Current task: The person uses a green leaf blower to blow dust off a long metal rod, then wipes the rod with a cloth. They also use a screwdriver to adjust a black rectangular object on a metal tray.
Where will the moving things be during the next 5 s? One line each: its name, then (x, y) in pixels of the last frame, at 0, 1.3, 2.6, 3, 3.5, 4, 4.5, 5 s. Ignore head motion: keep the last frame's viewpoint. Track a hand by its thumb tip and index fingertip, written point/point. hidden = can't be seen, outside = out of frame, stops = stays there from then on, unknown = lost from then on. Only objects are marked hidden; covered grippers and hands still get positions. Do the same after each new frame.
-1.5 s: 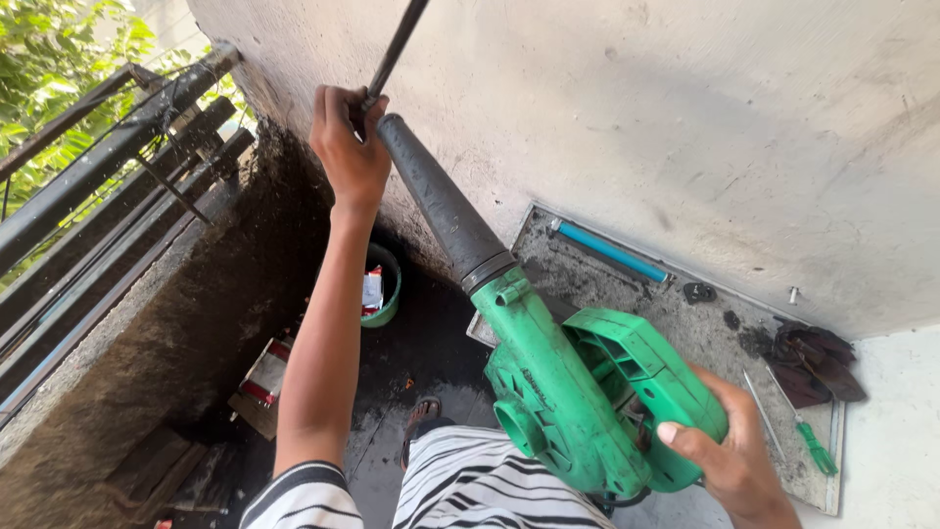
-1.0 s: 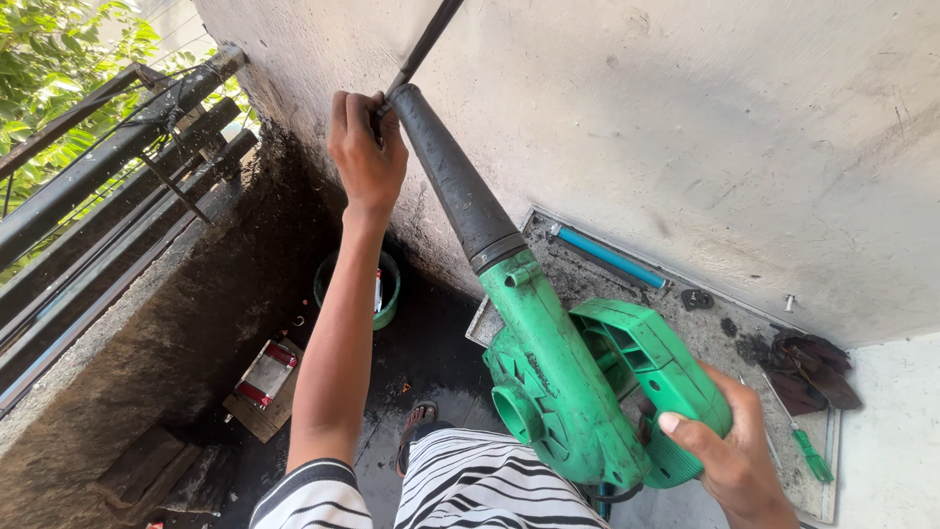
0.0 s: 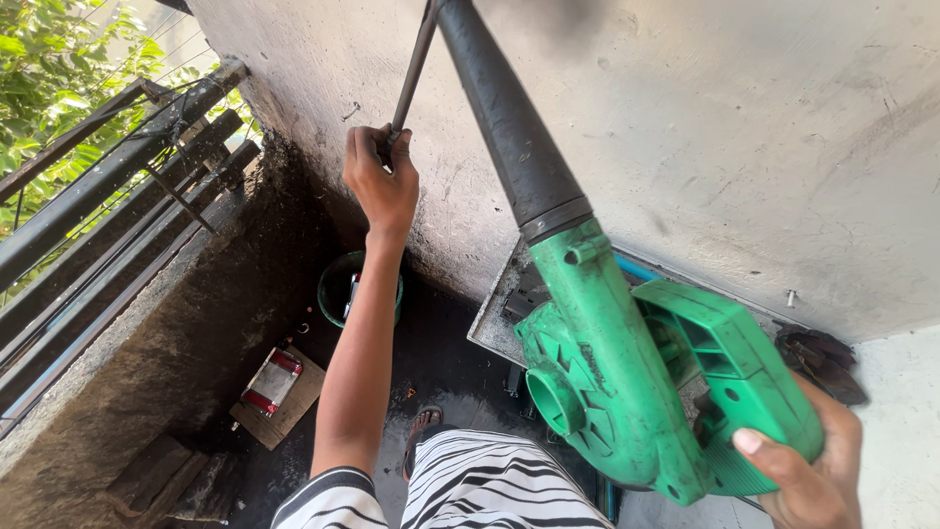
green leaf blower: (617, 353) (614, 369) (587, 357) (604, 343) (592, 377) (600, 359) (655, 327) (613, 349)
long dark metal rod: (416, 66) (357, 98) (326, 81) (323, 77) (294, 70) (392, 36) (371, 45) (324, 54)
left hand: (406, 127)/(389, 144) (381, 162)/(372, 172) (357, 165)/(376, 171) (358, 169)/(378, 175) (355, 147)/(346, 155) (319, 104)/(312, 120) (316, 113)/(309, 126) (317, 117)/(306, 139)
right hand: (750, 440)/(739, 371) (747, 423)/(725, 357) (734, 405)/(716, 341) (752, 395)/(728, 332) (728, 417)/(711, 348) (751, 421)/(726, 353) (800, 400)/(799, 341) (745, 408)/(733, 357)

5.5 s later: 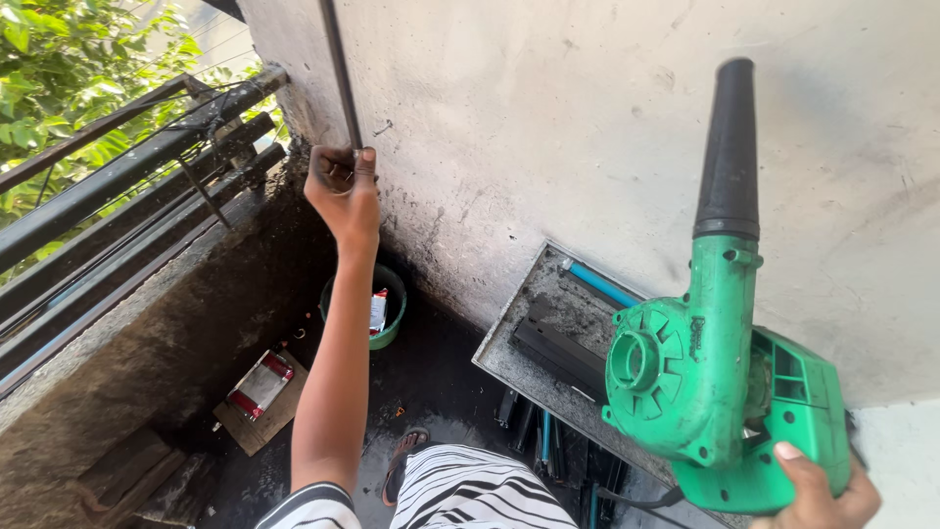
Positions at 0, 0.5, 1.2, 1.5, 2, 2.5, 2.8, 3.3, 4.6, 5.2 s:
green leaf blower: (712, 360) (836, 482) (597, 428) (568, 423) (578, 428) (667, 444) (760, 447) (833, 453) (758, 444) (776, 431)
long dark metal rod: (341, 71) (322, 68) (374, 100) (368, 107) (382, 116) (406, 123) (491, 141) (479, 193) (517, 229) (504, 233)
left hand: (370, 147)/(356, 161) (358, 141)/(342, 154) (389, 151)/(404, 149) (380, 151)/(396, 152) (396, 162)/(404, 161) (429, 180)/(444, 177) (500, 232)/(517, 225) (516, 248)/(511, 249) (535, 336)/(529, 332) (527, 341)/(523, 338)
right hand: (781, 468)/(817, 447) (802, 498)/(825, 471) (727, 510)/(720, 433) (699, 506)/(684, 440) (710, 521)/(709, 446) (713, 523)/(719, 468) (742, 480)/(781, 462) outside (725, 514)/outside (649, 386)/(657, 386)

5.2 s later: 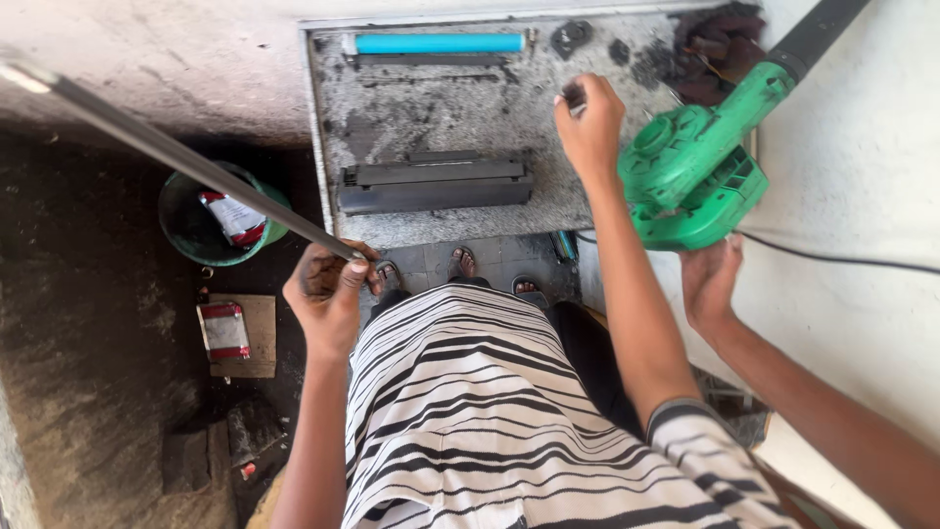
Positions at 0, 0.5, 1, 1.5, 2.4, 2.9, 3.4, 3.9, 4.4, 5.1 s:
long dark metal rod: (184, 162) (241, 184) (389, 203) (469, 239) (507, 232) (492, 264) (536, 191) (566, 186) (600, 183) (597, 181)
small dark gear: (574, 97) (542, 89) (575, 136) (493, 183) (653, 189) (565, 173) (491, 160) (429, 149) (480, 113) (478, 104)
left hand: (363, 258)/(361, 249) (368, 270)/(369, 261) (410, 287)/(414, 276) (443, 309)/(442, 296) (388, 287)/(390, 263) (384, 282)/(385, 272) (383, 171)/(391, 140) (425, 161)/(432, 126) (501, 153)/(460, 104) (513, 153)/(452, 96)
right hand: (566, 118)/(574, 111) (533, 96)/(539, 75) (579, 119)/(586, 101) (494, 202)/(489, 176) (651, 211)/(654, 190) (609, 241)/(657, 168) (658, 223)/(666, 207) (686, 236)/(699, 226) (694, 250)/(706, 242) (686, 253)/(698, 245)

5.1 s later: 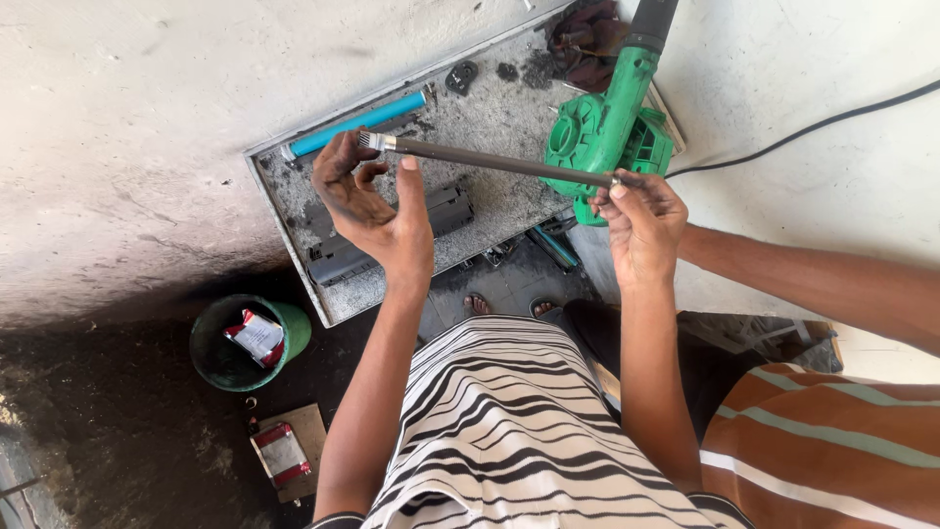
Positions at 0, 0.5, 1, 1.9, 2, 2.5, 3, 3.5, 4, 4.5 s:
long dark metal rod: (496, 160) (491, 163) (484, 165) (476, 215) (465, 217) (440, 232) (443, 230) (489, 185) (512, 152) (468, 149)
left hand: (408, 161)/(349, 142) (426, 161)/(342, 146) (418, 159)/(337, 152) (365, 267)/(359, 255) (363, 275)/(354, 264) (345, 298)/(334, 281) (347, 296)/(339, 281) (442, 299)/(442, 292) (514, 262)/(512, 253) (533, 250)/(535, 238)
right hand: (618, 189)/(623, 178) (612, 190)/(617, 177) (610, 190)/(616, 177) (580, 182)/(578, 170) (572, 181)/(569, 170) (552, 174)/(552, 160) (549, 173)/(550, 156) (535, 112)/(541, 79) (554, 225)/(546, 214) (545, 260)/(527, 246)

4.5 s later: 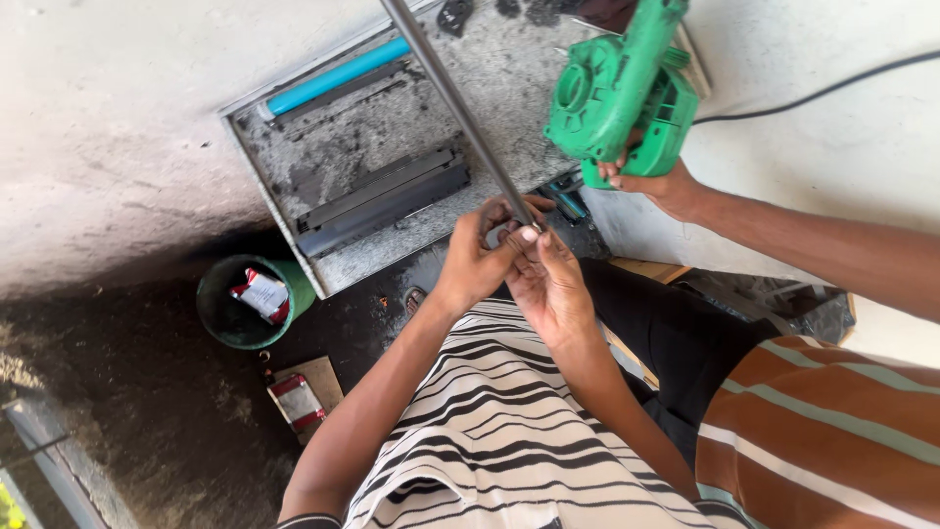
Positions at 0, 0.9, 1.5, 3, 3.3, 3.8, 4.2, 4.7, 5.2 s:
long dark metal rod: (458, 110) (579, 137) (591, 130) (573, 83) (571, 85) (551, 92) (509, 124) (518, 187) (566, 231)
black rectangular toner cartridge: (382, 203) (404, 186) (391, 190) (340, 220) (335, 220) (258, 233) stops
left hand: (533, 232)/(536, 218) (404, 222)/(410, 158) (397, 199)/(384, 158) (368, 205)/(331, 253) (366, 206)/(325, 257) (324, 222)/(295, 229) (374, 101)/(377, 72) (449, 180)/(440, 156) (529, 260)/(497, 220)
right hand: (548, 240)/(529, 222) (620, 252)/(615, 244) (628, 241)/(622, 237) (625, 180)/(618, 177) (619, 183)/(616, 179) (618, 185)/(614, 180) (598, 214)/(598, 193) (613, 210)/(619, 186) (611, 207)/(615, 182)

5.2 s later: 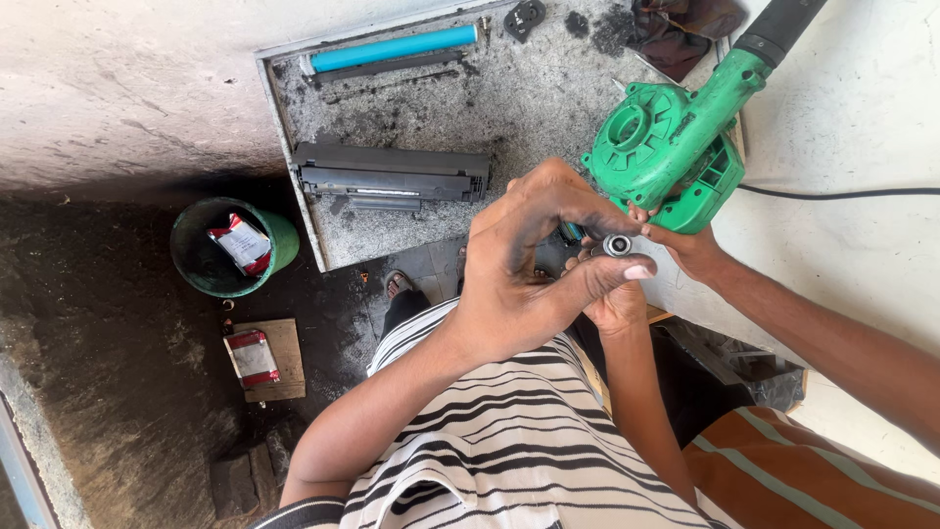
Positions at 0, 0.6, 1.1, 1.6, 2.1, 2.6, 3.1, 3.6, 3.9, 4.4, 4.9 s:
long dark metal rod: (617, 247) (594, 220) (592, 226) (586, 227) (616, 215) (575, 179) (439, 160) (429, 163) (426, 165) stops
black rectangular toner cartridge: (392, 173) (392, 173) (392, 173) (392, 173) (406, 173) (411, 178) (398, 183) (386, 184) (378, 188) (388, 191) (396, 192)
left hand: (634, 271)/(612, 222) (619, 235)/(569, 219) (617, 242)/(557, 230) (601, 258)/(546, 209) (352, 191)/(345, 131) (361, 194)/(356, 158) (362, 196)/(360, 161) (364, 202)/(356, 166) (362, 207)/(353, 169) (368, 172)/(334, 174) (370, 175)/(325, 157)
right hand: (642, 233)/(652, 210) (648, 230)/(660, 208) (650, 230)/(661, 209) (653, 230)/(665, 206) (653, 234)/(667, 211) (636, 216)/(632, 207) (538, 187)/(534, 186) (521, 173)/(519, 174) (517, 169)/(515, 171) (513, 174)/(509, 176) (511, 185)/(513, 176)

